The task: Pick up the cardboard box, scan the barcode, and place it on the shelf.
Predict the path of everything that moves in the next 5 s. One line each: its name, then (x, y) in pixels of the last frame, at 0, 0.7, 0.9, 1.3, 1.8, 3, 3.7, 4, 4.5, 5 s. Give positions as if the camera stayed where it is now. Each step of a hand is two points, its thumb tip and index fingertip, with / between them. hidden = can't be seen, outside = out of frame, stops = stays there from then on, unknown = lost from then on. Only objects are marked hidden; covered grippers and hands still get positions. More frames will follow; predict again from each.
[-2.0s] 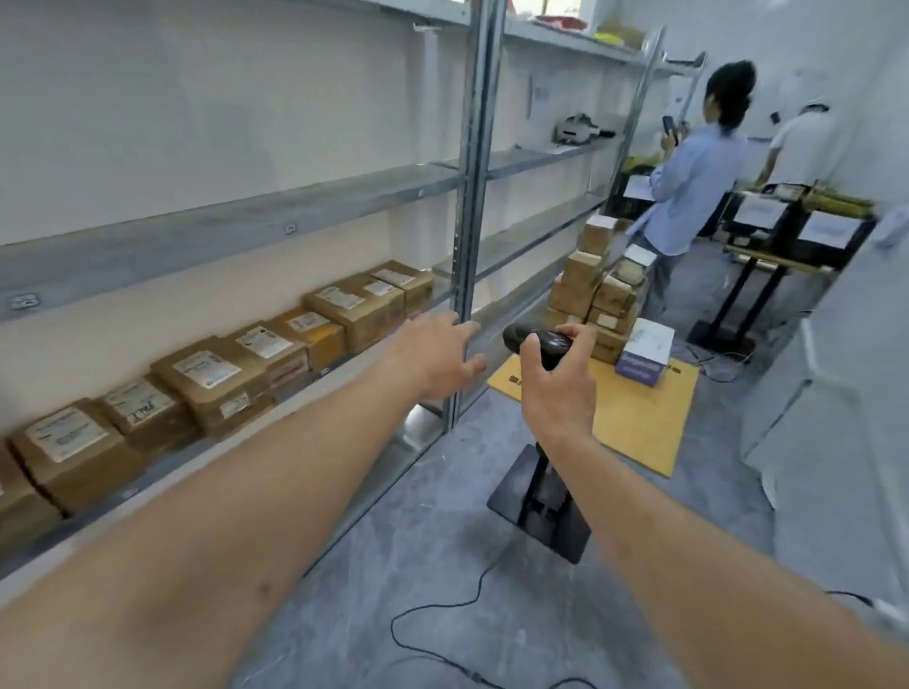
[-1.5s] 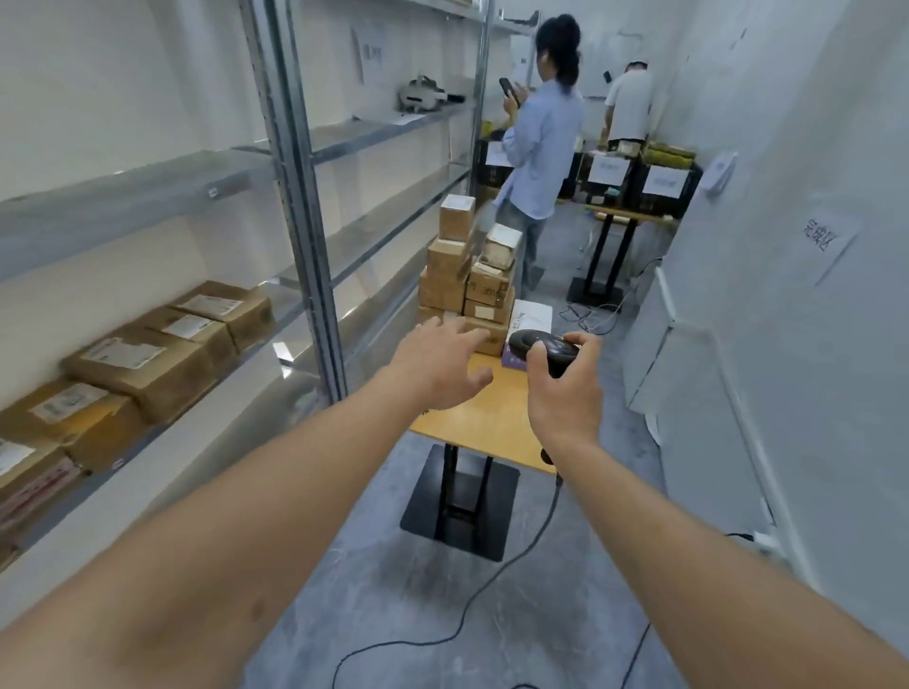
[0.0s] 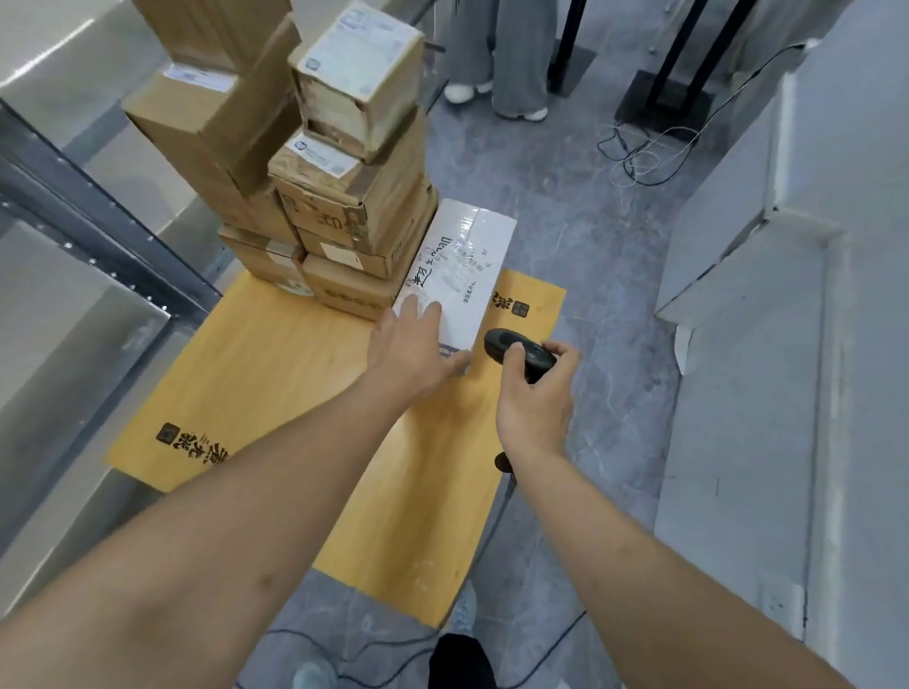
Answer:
black barcode scanner: (520, 354) (517, 378) (498, 408) (425, 471) (341, 473) (274, 503) outside outside hidden hidden
white and blue box: (456, 273) (462, 330) (452, 367) (370, 424) (294, 459) hidden outside outside outside hidden
left hand: (469, 355)/(434, 318) (462, 425)/(419, 337) (444, 475)/(407, 371) (381, 544)/(320, 437) (308, 527)/(243, 461) unknown
right hand: (521, 347)/(540, 349) (518, 371)/(536, 373) (500, 402)/(521, 406) (427, 467)/(453, 467) (338, 467)/(367, 462) (266, 500)/(302, 487) outside outside unknown

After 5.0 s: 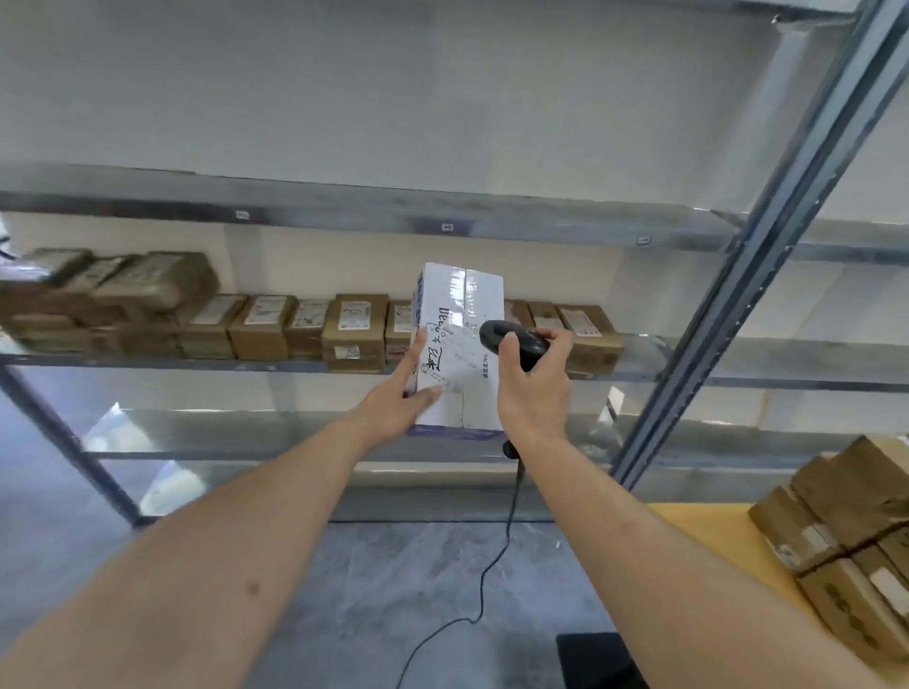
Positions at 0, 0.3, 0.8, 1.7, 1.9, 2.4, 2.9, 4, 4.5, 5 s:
black barcode scanner: (513, 341) (399, 323) (244, 298) (262, 265) (265, 262) (267, 262) (265, 263) (269, 297) (475, 434) (848, 622)
white and blue box: (459, 349) (366, 348) (269, 338) (256, 319) (255, 322) (242, 319) (234, 320) (249, 311) (249, 311) hidden
left hand: (445, 383)/(425, 323) (329, 370)/(308, 318) (198, 339)/(186, 295) (199, 293)/(201, 271) (224, 288)/(221, 269) (245, 299)/(238, 275) (236, 295)/(227, 277) (254, 323)/(280, 309) (444, 422)/(468, 396) (735, 536)/(753, 492)
right hand: (514, 335)/(534, 334) (397, 315)/(418, 312) (238, 291)/(263, 288) (258, 261)/(275, 260) (261, 257)/(279, 257) (265, 256)/(283, 257) (262, 258)/(280, 257) (263, 286)/(291, 292) (472, 424)/(504, 441) (857, 609)/outside

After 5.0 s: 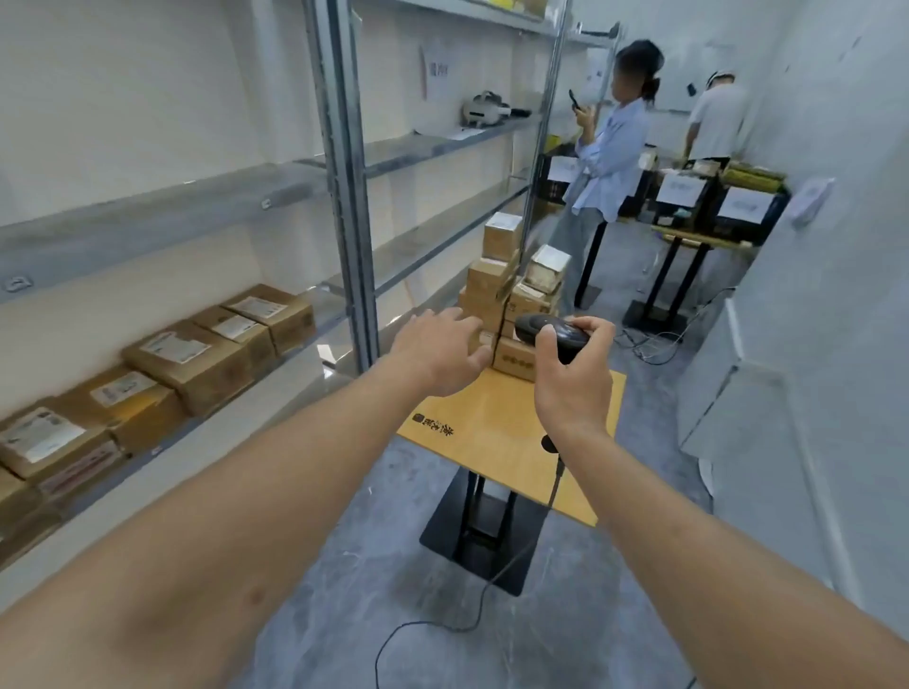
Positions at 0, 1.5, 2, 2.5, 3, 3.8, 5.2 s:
black barcode scanner: (551, 335) (601, 260) (605, 264) (581, 284) (546, 362) (537, 418) (510, 386)
small box with white top: (545, 269) (559, 251) (567, 255) (547, 280) (507, 367) (503, 433) (481, 401)
left hand: (491, 345)/(476, 320) (571, 271)/(553, 255) (569, 280)/(548, 249) (551, 312)/(526, 271) (512, 400)/(486, 360) (512, 445)/(478, 424) (473, 424)/(458, 381)
right hand: (551, 325)/(572, 326) (601, 257)/(609, 260) (606, 259)/(614, 264) (581, 279)/(593, 285) (548, 356)/(560, 361) (538, 413)/(549, 416) (511, 382)/(523, 380)

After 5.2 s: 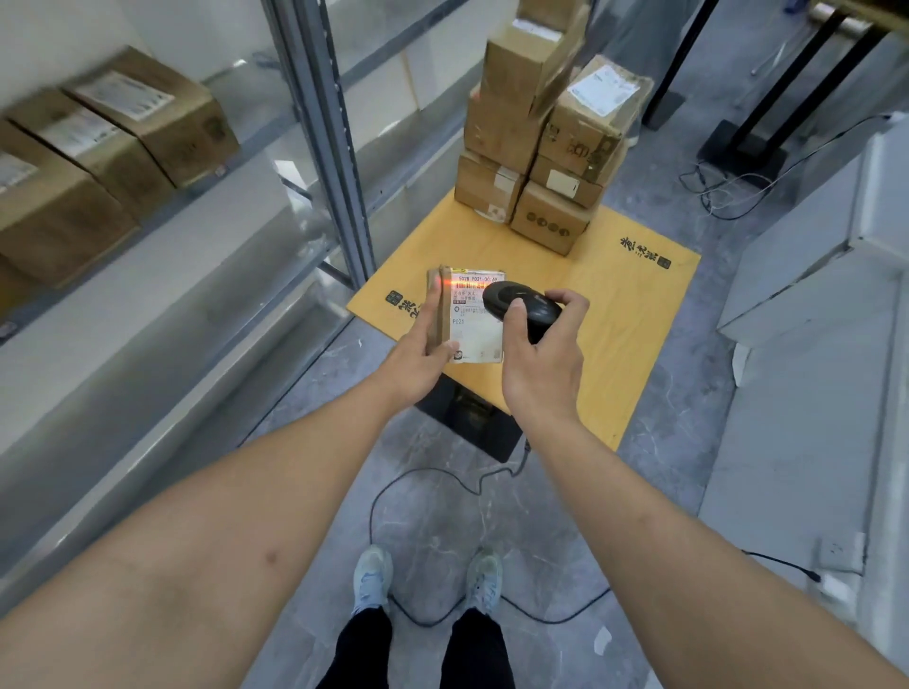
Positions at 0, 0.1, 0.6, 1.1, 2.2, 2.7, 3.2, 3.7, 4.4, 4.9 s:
black barcode scanner: (521, 305) (503, 291) (292, 151) outside outside outside outside outside outside hidden
small box with white top: (470, 315) (448, 300) (186, 170) outside outside outside outside outside outside outside
left hand: (454, 346)/(437, 273) (434, 332)/(414, 253) (233, 221)/(161, 106) outside outside outside outside outside outside outside
right hand: (522, 301)/(546, 296) (505, 285)/(529, 278) (282, 136)/(329, 127) outside outside outside outside outside outside unknown

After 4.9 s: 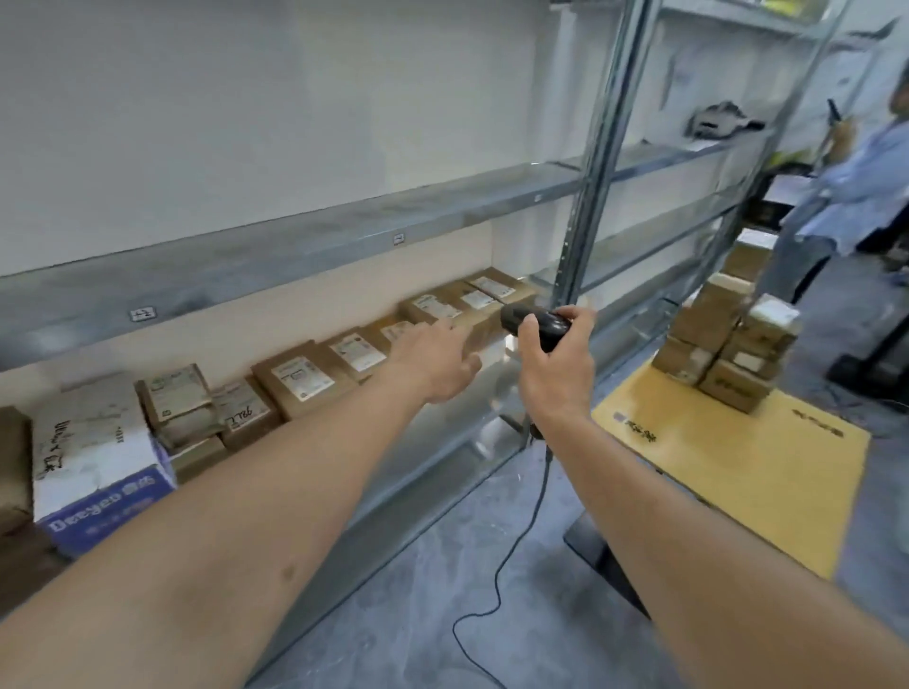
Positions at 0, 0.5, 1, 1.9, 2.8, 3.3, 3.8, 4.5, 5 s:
black barcode scanner: (535, 324) (865, 344) outside (864, 318) (887, 314) (853, 301) (766, 300) (586, 285) (460, 297)
worn brown labeled box: (767, 327) (767, 327) (767, 327) (788, 315) (800, 316) (751, 303) (642, 295) (472, 313) (341, 349)
left hand: (478, 353)/(464, 340) (773, 356)/(744, 335) (847, 347)/(822, 331) (812, 337)/(778, 321) (835, 341)/(792, 303) (785, 346)/(755, 284) (682, 343)/(662, 271) (558, 325)/(497, 302) (438, 336)/(374, 337)
right hand: (535, 316)/(554, 313) (874, 337)/(891, 338) outside (867, 313)/(876, 319) (892, 308)/(899, 312) (856, 297)/(867, 296) (766, 298)/(774, 286) (588, 282)/(589, 276) (459, 293)/(462, 284)

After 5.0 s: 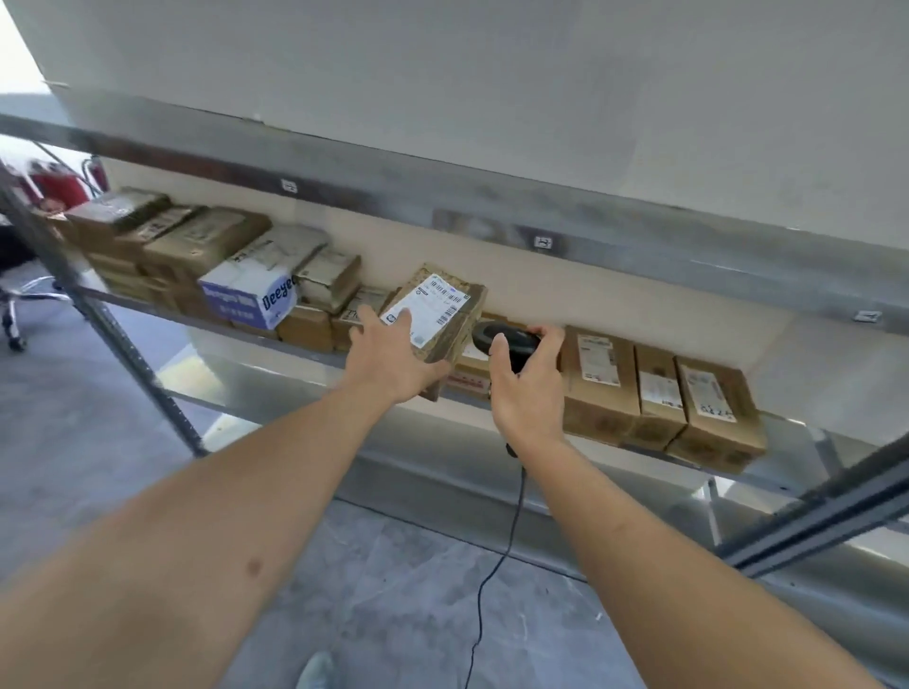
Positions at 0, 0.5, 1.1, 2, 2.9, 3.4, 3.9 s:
black barcode scanner: (506, 341) (396, 284) (406, 268) (472, 295) outside outside hidden
worn brown labeled box: (430, 315) (370, 277) (381, 285) (390, 288) (390, 288) hidden hidden
left hand: (457, 364)/(405, 315) (373, 294)/(340, 267) (382, 287)/(347, 278) (436, 304)/(439, 286) outside/(885, 622) outside outside
right hand: (502, 335)/(527, 330) (391, 278)/(412, 272) (402, 263)/(422, 261) (469, 287)/(494, 292) outside unknown

